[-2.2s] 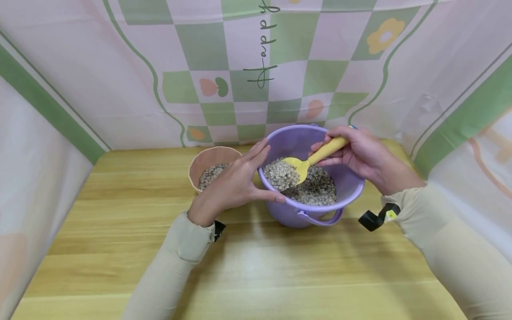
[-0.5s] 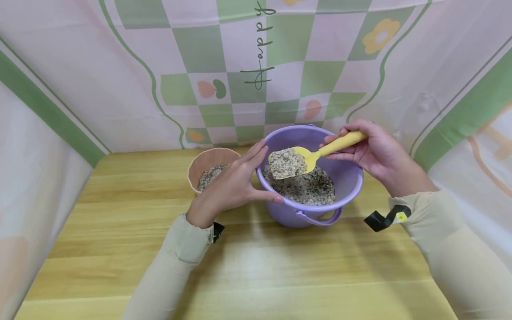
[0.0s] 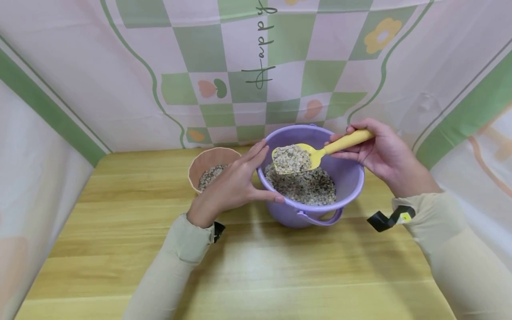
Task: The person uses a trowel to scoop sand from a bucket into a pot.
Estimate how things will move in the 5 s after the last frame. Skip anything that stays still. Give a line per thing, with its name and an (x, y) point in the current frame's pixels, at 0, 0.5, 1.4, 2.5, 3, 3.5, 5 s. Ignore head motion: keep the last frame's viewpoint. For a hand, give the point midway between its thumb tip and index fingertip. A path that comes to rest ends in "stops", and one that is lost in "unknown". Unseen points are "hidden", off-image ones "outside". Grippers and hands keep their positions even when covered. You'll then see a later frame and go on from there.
yellow plastic trowel: (320, 154) (323, 151) (325, 139) (307, 131) (296, 128) (284, 125) (259, 138)
left hand: (286, 172) (286, 171) (286, 171) (241, 168) (230, 167) (228, 176) (228, 177)
right hand: (361, 128) (366, 125) (372, 115) (355, 104) (341, 100) (327, 97) (289, 108)

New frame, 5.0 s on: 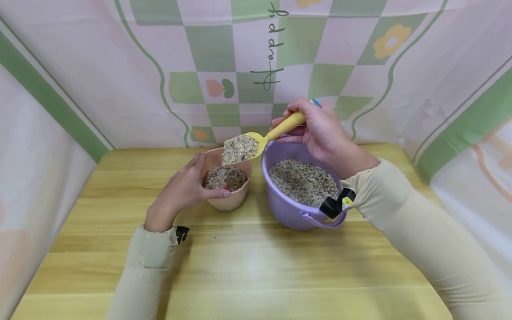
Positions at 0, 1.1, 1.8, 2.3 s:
right hand: (297, 111) (291, 110) (284, 110) (285, 109)

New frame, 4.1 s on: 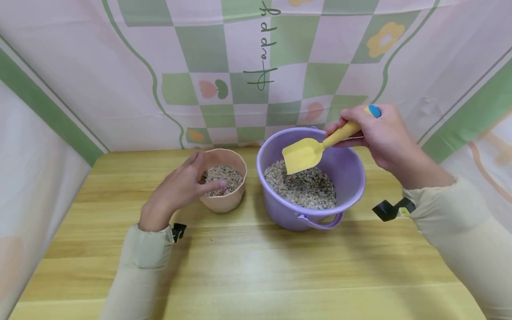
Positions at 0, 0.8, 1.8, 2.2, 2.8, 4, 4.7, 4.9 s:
yellow plastic trowel: (322, 147) (335, 157) (335, 161) (332, 163) (327, 166) (319, 167) (316, 166) (315, 166)
left hand: (228, 167) (260, 163) (285, 173) stops
right hand: (347, 119) (351, 133) (347, 139) (343, 142) (336, 146) (330, 147) stops

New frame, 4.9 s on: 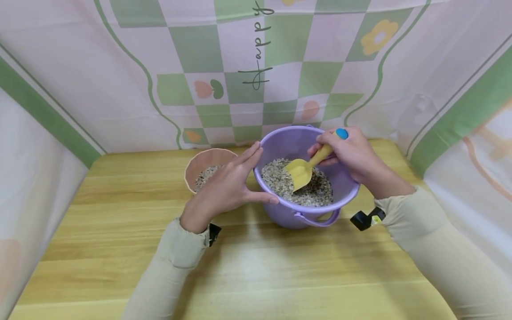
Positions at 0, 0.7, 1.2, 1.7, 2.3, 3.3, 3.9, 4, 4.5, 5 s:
right hand: (323, 144) (326, 143) (327, 141) (328, 139) (329, 139) (330, 137) (333, 134) (334, 134) (335, 134) (343, 132)

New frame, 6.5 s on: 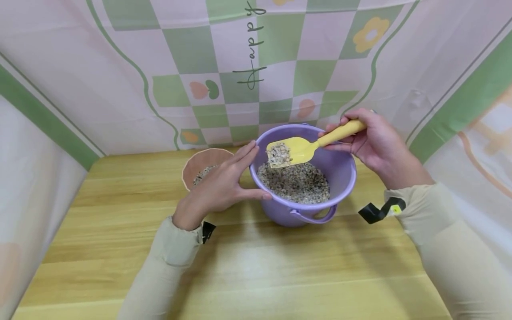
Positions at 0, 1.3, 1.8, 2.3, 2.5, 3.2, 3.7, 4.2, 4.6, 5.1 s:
yellow plastic trowel: (314, 146) (299, 132) (285, 132) (270, 133) (263, 133) (249, 138) (244, 136) (242, 136) (251, 132) (266, 127)
left hand: (275, 169) (234, 167) (221, 170) (214, 172) (215, 175) stops
right hand: (353, 119) (339, 102) (323, 101) (304, 101) (297, 101) (276, 106) (267, 104) (258, 108) (269, 104) (291, 98)

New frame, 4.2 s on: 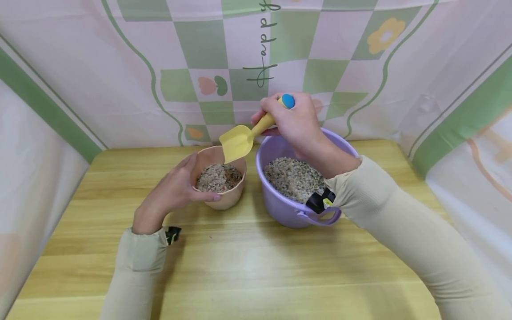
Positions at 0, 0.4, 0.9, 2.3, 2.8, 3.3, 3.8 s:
yellow plastic trowel: (252, 134) (262, 131) (277, 126) (323, 160) (322, 165) (324, 168) (326, 168)
right hand: (270, 106) (281, 103) (305, 98) (342, 133) (342, 135) (349, 134) (357, 134)

